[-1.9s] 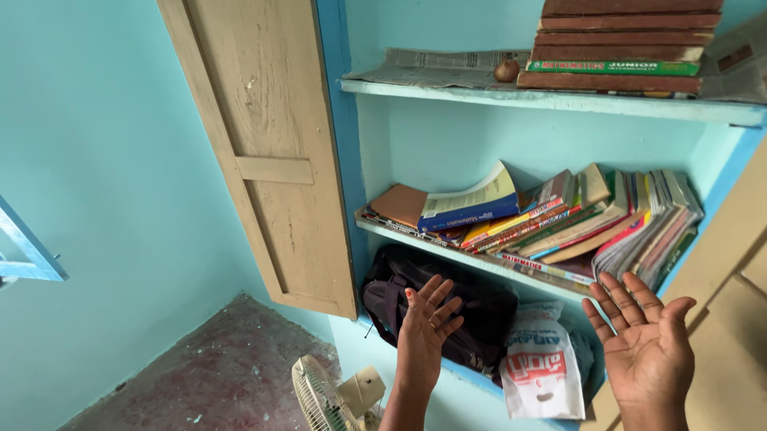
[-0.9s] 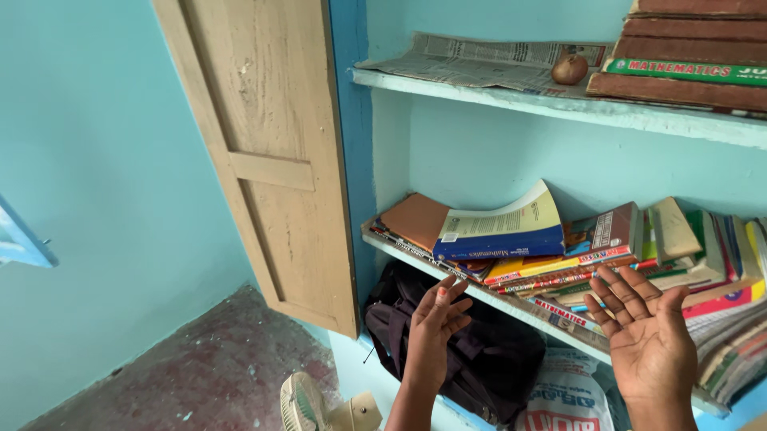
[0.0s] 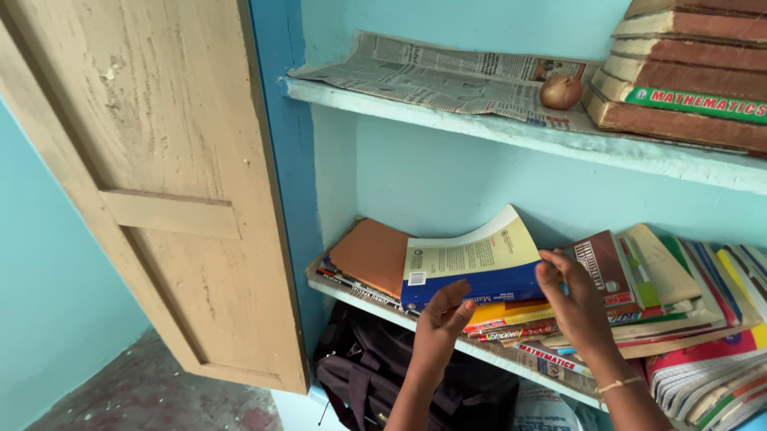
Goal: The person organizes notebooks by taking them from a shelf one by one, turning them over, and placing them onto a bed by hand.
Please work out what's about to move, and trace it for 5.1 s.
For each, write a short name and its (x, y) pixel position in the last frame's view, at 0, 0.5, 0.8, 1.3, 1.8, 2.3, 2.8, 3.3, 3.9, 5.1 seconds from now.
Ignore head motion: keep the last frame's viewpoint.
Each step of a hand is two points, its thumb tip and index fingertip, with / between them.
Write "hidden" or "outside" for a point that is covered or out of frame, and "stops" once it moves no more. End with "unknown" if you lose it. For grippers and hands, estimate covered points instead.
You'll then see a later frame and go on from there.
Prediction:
blue Mathematics textbook: (473, 263) (468, 268) (468, 264) (468, 262) (467, 269) (459, 268) (508, 288) (571, 381) outside hidden
left hand: (470, 299)/(464, 282) (487, 314)/(477, 280) (484, 305)/(483, 273) (464, 287)/(473, 260) (460, 293)/(476, 266) (461, 294)/(455, 258) (456, 308)/(436, 280) outside/(524, 407) outside unknown
right hand: (543, 267)/(542, 254) (518, 262)/(532, 249) (521, 251)/(527, 244) (525, 245)/(522, 242) (528, 248)/(521, 244) (547, 248)/(543, 231) (528, 308)/(541, 273) (634, 416)/(620, 377) outside unknown

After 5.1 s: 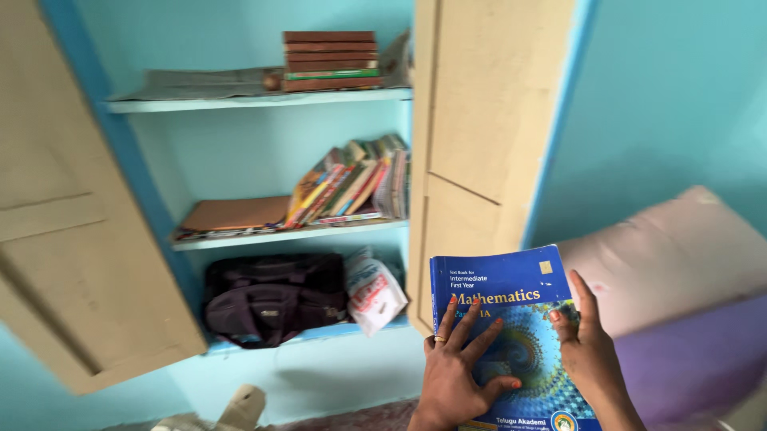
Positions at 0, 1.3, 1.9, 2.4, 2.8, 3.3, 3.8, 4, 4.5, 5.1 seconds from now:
blue Mathematics textbook: (509, 341) outside outside outside outside outside outside outside outside outside
left hand: (519, 389)/(499, 325) outside outside outside outside outside outside outside outside outside
right hand: (555, 312)/(573, 283) outside outside outside outside outside outside outside outside outside

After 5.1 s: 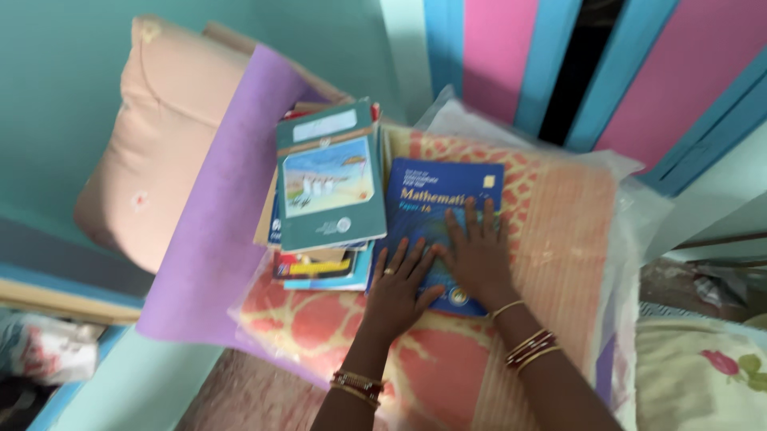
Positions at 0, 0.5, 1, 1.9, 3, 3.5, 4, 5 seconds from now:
left hand: (442, 289)/(431, 246) (401, 274)/(404, 243) (173, 293)/(145, 260) outside outside outside outside outside
right hand: (436, 247)/(451, 211) (421, 186)/(433, 167) (130, 235)/(138, 203) outside outside outside outside outside

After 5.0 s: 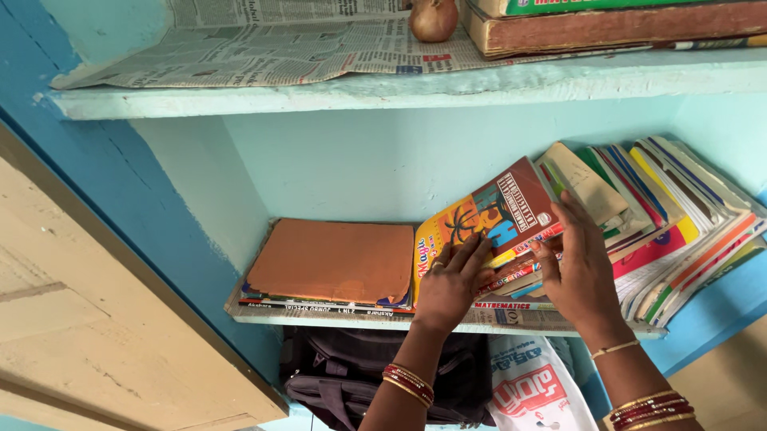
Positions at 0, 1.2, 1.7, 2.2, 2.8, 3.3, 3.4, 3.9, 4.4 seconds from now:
turquoise floral Magic notebook: (485, 230) (485, 239) (623, 289) outside outside hidden hidden hidden hidden
left hand: (493, 273)/(486, 240) (472, 275)/(494, 250) (552, 349)/(575, 307) outside outside unknown
right hand: (535, 245)/(557, 203) (516, 264)/(576, 194) (622, 294)/(669, 242) outside/(743, 399) outside unknown

